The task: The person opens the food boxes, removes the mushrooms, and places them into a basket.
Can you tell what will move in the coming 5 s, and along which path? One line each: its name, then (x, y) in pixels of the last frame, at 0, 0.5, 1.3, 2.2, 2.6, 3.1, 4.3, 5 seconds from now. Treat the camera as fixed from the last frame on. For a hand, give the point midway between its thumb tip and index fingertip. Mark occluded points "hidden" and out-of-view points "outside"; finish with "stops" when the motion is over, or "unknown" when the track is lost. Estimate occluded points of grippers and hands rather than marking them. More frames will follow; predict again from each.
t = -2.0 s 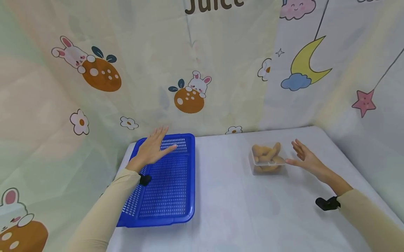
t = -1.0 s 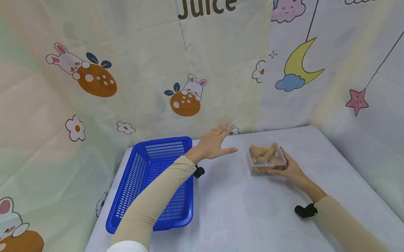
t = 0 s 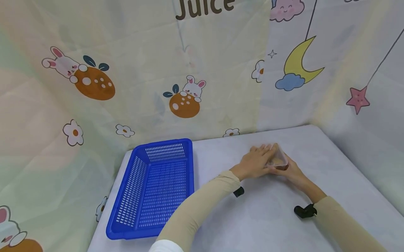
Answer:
left hand: (279, 159) (276, 159) (278, 160) (278, 157) (279, 149) (267, 132) (248, 135) (249, 142)

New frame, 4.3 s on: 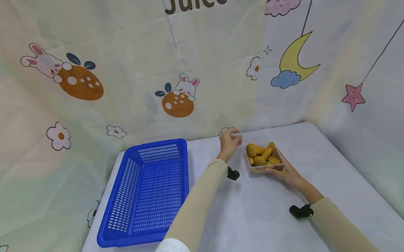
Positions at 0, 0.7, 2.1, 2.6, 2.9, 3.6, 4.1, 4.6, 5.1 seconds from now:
yellow-brown mushroom: (255, 150) (255, 150) (255, 150) (256, 149) (256, 149) (256, 143) (250, 137) (218, 134) (186, 136)
left hand: (243, 134) (244, 141) (258, 142) (260, 149) (259, 150) (257, 144) (248, 136) (215, 134) (183, 135)

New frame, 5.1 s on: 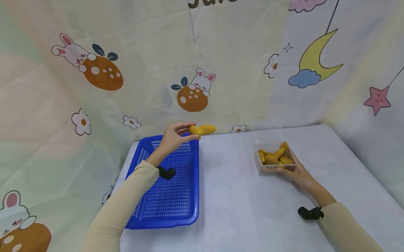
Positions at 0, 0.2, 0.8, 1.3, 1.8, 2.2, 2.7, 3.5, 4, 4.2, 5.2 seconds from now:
yellow-brown mushroom: (202, 130) (194, 134) (181, 147) (179, 157) stops
left hand: (197, 130) (188, 135) (176, 147) (175, 157) (176, 157) (178, 154) (185, 144) (222, 132) (256, 141) (267, 148) (282, 157)

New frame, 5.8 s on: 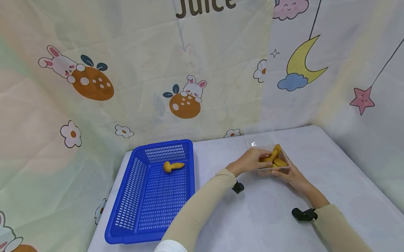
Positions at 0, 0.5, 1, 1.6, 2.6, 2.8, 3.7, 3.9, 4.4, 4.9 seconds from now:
yellow-brown mushroom: (271, 157) (272, 157) (271, 155) (258, 143) (198, 143) (187, 149) (176, 167) (177, 172) (182, 179) (182, 179)
left hand: (275, 160) (274, 160) (275, 156) (259, 142) (198, 143) (186, 148) (176, 168) (178, 171) (178, 169) (183, 153)

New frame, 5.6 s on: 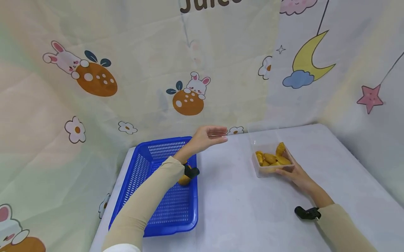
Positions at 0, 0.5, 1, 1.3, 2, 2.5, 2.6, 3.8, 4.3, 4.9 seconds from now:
yellow-brown mushroom: (283, 161) (283, 161) (283, 161) (283, 161) (283, 161) (282, 160) (283, 160) (276, 145) (241, 144) (185, 152)
left hand: (228, 135) (259, 141) (278, 149) (286, 152) (288, 160) (288, 161) (288, 160) (284, 139) (246, 138) (188, 147)

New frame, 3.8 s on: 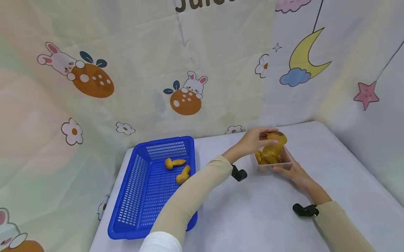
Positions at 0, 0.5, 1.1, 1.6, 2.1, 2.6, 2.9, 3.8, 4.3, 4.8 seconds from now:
yellow-brown mushroom: (274, 143) (238, 143) (183, 152) (170, 168) (172, 173) stops
left hand: (281, 137) (244, 137) (186, 147) (173, 163) (172, 166) (184, 145) (206, 134) (265, 145) (273, 151) (274, 158)

